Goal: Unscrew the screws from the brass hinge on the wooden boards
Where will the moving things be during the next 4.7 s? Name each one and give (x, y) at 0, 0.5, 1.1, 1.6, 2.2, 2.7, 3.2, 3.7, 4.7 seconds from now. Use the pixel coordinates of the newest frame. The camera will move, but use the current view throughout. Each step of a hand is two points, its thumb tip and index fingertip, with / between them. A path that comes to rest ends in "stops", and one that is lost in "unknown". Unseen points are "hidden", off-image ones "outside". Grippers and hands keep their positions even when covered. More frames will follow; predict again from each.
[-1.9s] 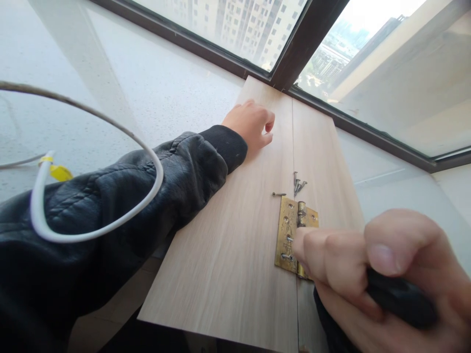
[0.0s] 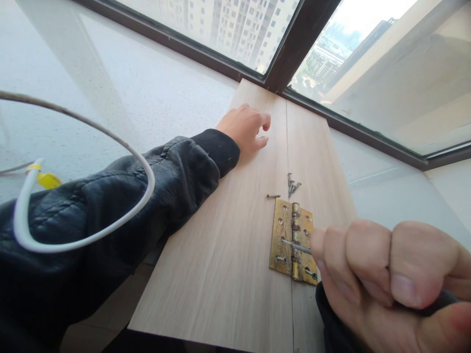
black-handled screwdriver: (383, 279) (344, 273) (320, 268) (324, 271) (324, 258) (325, 248) (322, 252) (325, 268) hidden
left hand: (264, 139)/(265, 133) (263, 139)/(265, 135) (263, 139)/(265, 136) (263, 138)/(263, 139) (263, 139)/(262, 140) (263, 140)/(263, 140) (260, 136)/(255, 125) (263, 140)/(258, 134) (263, 139)/(260, 132)

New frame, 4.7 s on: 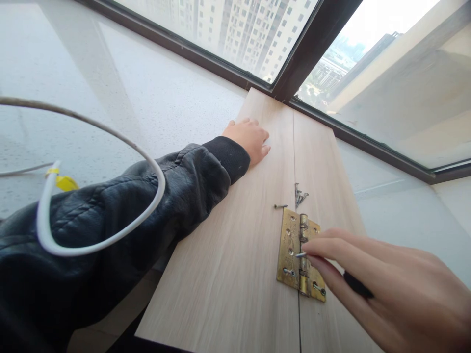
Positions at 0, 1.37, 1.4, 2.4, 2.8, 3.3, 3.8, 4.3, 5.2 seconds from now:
black-handled screwdriver: hidden (309, 201) (307, 201) (321, 181) (320, 182) (336, 189) (331, 187) (330, 191) (328, 192)
metal screw: (280, 206) (281, 206) (280, 206) (289, 192) (293, 190) stops
metal screw: hidden hidden hidden hidden hidden (301, 200) (310, 206) (316, 220) (316, 220)

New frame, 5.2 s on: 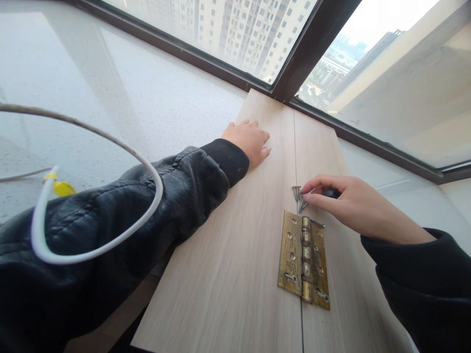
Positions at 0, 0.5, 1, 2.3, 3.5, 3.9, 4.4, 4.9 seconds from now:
metal screw: (304, 207) (308, 208) (305, 199) (304, 199) (305, 197) stops
right hand: (304, 194)/(303, 197) (306, 197)/(306, 202) (302, 187)/(302, 190) (306, 199)/(306, 201) (311, 196)/(304, 197) (310, 196)/(305, 199) (308, 195)/(301, 187) (304, 186)/(308, 189)

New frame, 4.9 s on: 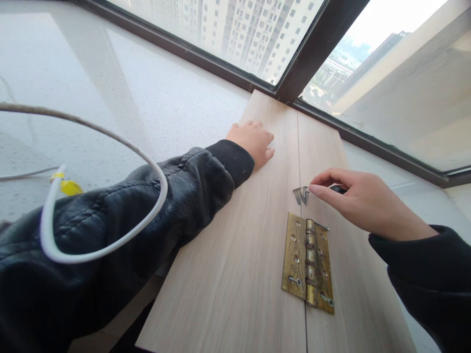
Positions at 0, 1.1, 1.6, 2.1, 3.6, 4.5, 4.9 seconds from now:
right hand: (308, 188)/(312, 191) (307, 189)/(307, 194) (307, 188)/(306, 194) (309, 192)/(307, 195) (304, 187)/(306, 193) (302, 187)/(299, 189) (307, 192)/(305, 191)

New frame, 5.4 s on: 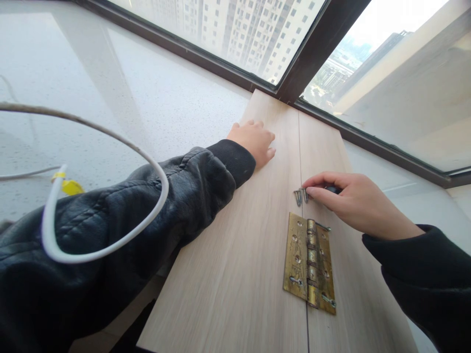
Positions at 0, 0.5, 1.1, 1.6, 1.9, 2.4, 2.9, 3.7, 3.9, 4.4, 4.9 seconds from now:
black-handled screwdriver: (331, 189) (333, 192) (335, 189) (336, 192) (335, 193) (335, 193) (333, 194) (334, 192) (336, 192) (359, 226) (344, 199)
metal screw: (323, 227) (323, 227) (323, 227) (323, 227) (323, 227) (323, 227) (323, 227) (323, 227) (323, 227) (321, 224) (312, 199)
right hand: (307, 188)/(304, 192) (304, 189)/(301, 190) (305, 186)/(302, 188) (309, 188)/(304, 192) (307, 189)/(304, 193) (307, 191)/(307, 195) (305, 191)/(306, 195) (304, 188)/(306, 195) (309, 188)/(309, 193) (327, 226)/(323, 226) (316, 197)/(314, 197)

